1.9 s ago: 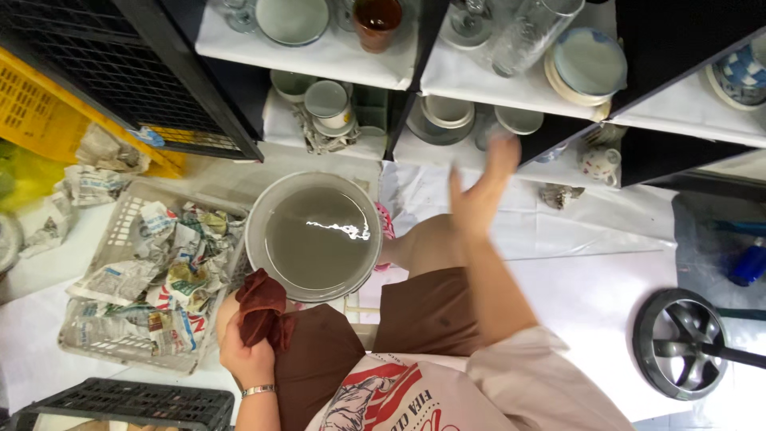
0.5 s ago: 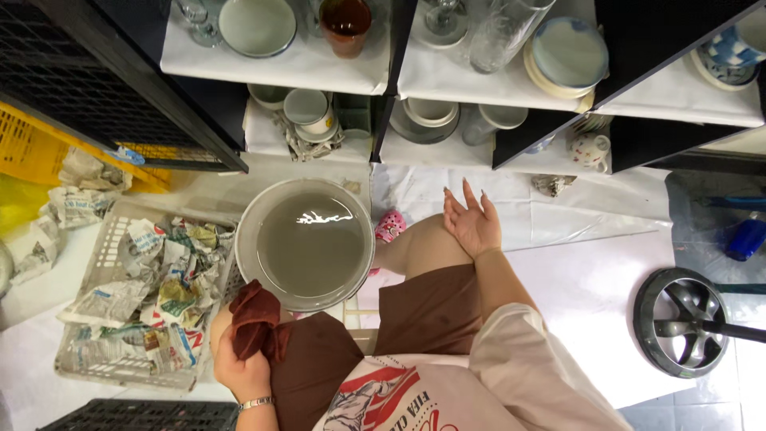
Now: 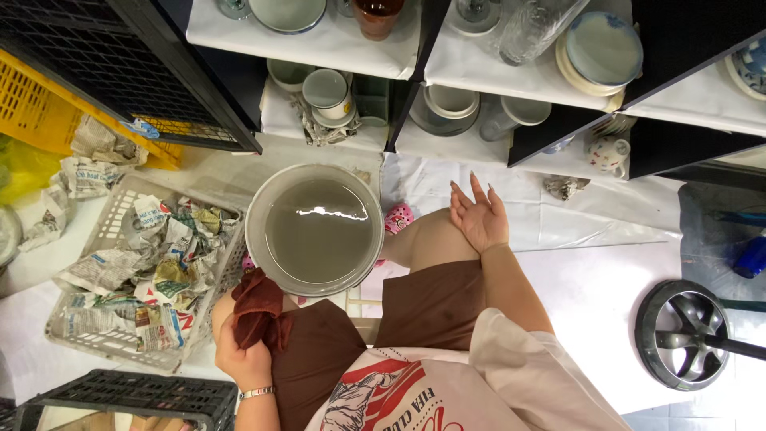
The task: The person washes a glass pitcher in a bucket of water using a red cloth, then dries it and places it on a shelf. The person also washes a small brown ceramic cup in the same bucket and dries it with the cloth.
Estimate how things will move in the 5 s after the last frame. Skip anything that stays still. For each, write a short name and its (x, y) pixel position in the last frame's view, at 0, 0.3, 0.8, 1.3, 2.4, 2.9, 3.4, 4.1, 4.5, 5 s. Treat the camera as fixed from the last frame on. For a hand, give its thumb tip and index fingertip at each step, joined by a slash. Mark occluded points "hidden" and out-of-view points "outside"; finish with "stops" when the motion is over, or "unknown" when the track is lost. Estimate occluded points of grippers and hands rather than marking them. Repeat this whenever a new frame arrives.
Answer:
dark red cloth: (257, 310) (287, 302) (368, 305) (433, 230) (593, 24) (616, 34) (616, 34) (616, 34) hidden hidden
small brown ceramic cup: (377, 14) (377, 14) (377, 14) (377, 14) (377, 14) (377, 14) (390, 10) (387, 46) (329, 242) (327, 268)
left hand: (248, 317)/(239, 309) (284, 308)/(276, 293) (376, 333)/(356, 288) (298, 319)/(276, 299) (266, 310)/(260, 299) (276, 312)/(271, 300) (281, 311)/(274, 301) (282, 314)/(275, 306) (276, 316)/(266, 309) (270, 315)/(261, 309)
right hand: (490, 189)/(472, 175) (424, 215)/(421, 194) (384, 299)/(367, 278) (444, 221)/(443, 207) (571, 66)/outside (551, 106)/(574, 66) (390, 43)/(405, 12) (381, 77)/(398, 70) (342, 246)/(344, 241) (326, 274)/(335, 270)

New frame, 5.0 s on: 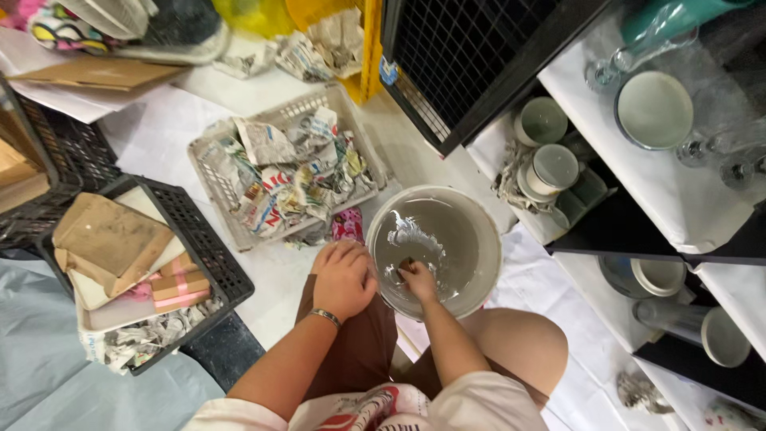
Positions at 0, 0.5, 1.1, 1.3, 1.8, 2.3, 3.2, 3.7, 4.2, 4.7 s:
small brown ceramic cup: (407, 266) (415, 281) (425, 271) (412, 286) (449, 267) (408, 260) (435, 278) (440, 262) (408, 262) (403, 273)
right hand: (397, 267)/(405, 270) (401, 284)/(408, 278) (414, 273)/(419, 273) (402, 280)/(403, 279) (442, 258)/(441, 264) (407, 268)/(415, 266) (425, 279)/(433, 278) (430, 269)/(435, 266) (408, 268)/(414, 265) (402, 278)/(409, 273)

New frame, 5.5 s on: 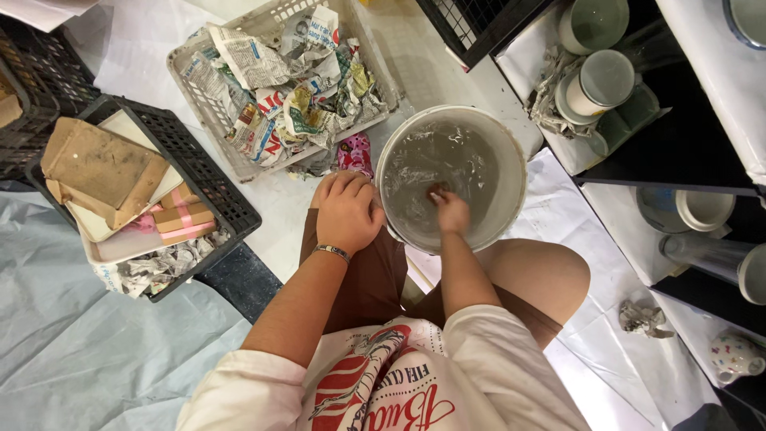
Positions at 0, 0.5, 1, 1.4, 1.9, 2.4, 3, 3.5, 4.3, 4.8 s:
small brown ceramic cup: (437, 192) (419, 196) (434, 216) (428, 196) (425, 217) (450, 196) (421, 203) (430, 194) (429, 171) hidden
right hand: (435, 199)/(440, 195) (421, 201)/(428, 197) (430, 221)/(432, 213) (431, 195)/(436, 195) (417, 218)/(424, 215) (444, 194)/(449, 197) (426, 196)/(425, 200) (445, 190)/(438, 192) (459, 185)/(449, 186) (428, 194)/(439, 189)

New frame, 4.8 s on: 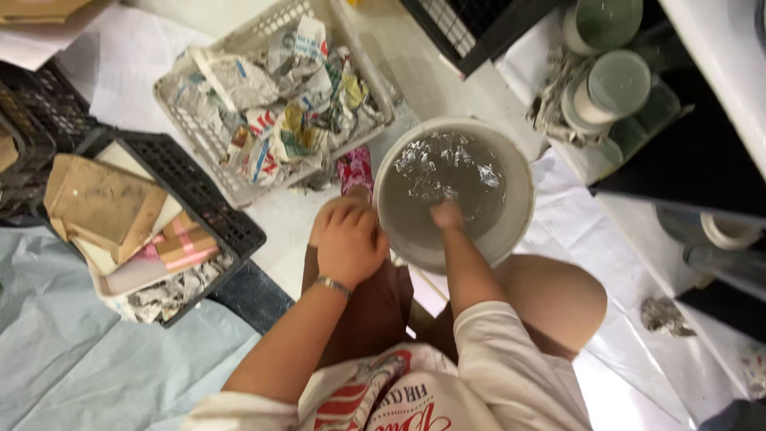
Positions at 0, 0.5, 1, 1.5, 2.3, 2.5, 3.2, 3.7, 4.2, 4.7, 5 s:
small brown ceramic cup: hidden hidden hidden hidden hidden hidden (443, 179) (440, 197) (438, 226) (433, 225) (441, 202)
left hand: (381, 231)/(374, 217) (372, 250)/(369, 231) (372, 261)/(368, 239) (372, 260)/(369, 239) (375, 250)/(370, 235) (377, 240)/(369, 230) (374, 233)/(365, 225) (372, 229)/(364, 221) stops
right hand: (433, 201)/(444, 195) (427, 198)/(439, 193) (422, 199)/(435, 192) (417, 209)/(431, 200) (413, 216)/(427, 203) (414, 227)/(426, 213) (462, 178)/(443, 177) (432, 212)/(453, 181) (435, 244)/(442, 224) (425, 232)/(434, 225) (448, 203)/(442, 197)

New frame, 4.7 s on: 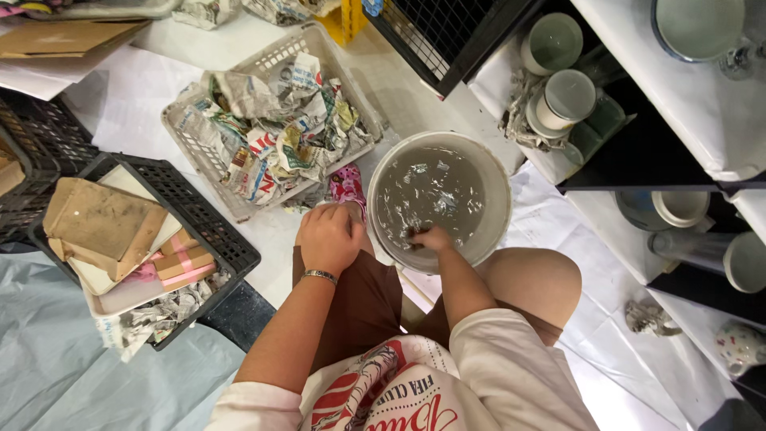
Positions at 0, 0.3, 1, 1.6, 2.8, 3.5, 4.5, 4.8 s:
small brown ceramic cup: (415, 236) (421, 212) (423, 207) (424, 223) (417, 236) (428, 221) (419, 237) (411, 225)
left hand: (354, 220)/(347, 214) (353, 221)/(346, 216) (357, 222)/(349, 217) (356, 222)/(349, 217) (355, 220)/(350, 216) (354, 219)/(349, 220) (360, 221)/(352, 219) (369, 227)/(360, 225)
right hand: (408, 241)/(417, 235) (426, 210)/(421, 207) (428, 208)/(421, 201) (418, 233)/(433, 212) (407, 246)/(408, 234) (418, 229)/(433, 219) (407, 247)/(412, 235) (405, 239)/(415, 217)

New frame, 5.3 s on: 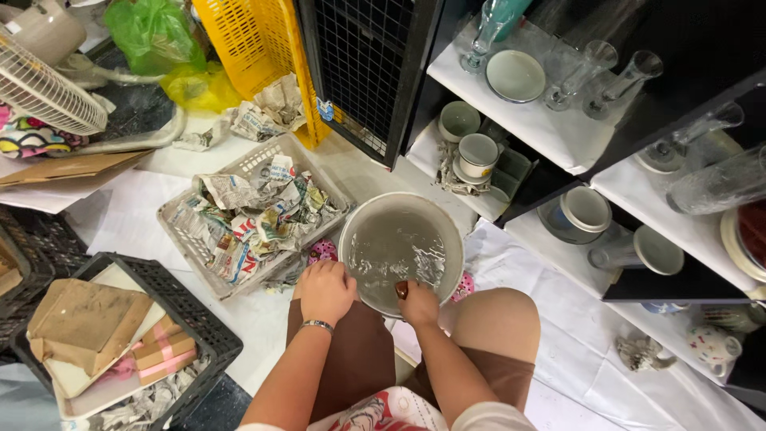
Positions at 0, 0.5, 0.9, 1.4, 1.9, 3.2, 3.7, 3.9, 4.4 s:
right hand: (401, 302)/(410, 279) (398, 297)/(405, 279) (397, 299)/(404, 283) (394, 296)/(405, 283) (395, 294)/(405, 274) (396, 294)/(407, 272) (400, 304)/(409, 281) (401, 302)/(409, 282) (401, 287)/(410, 271)

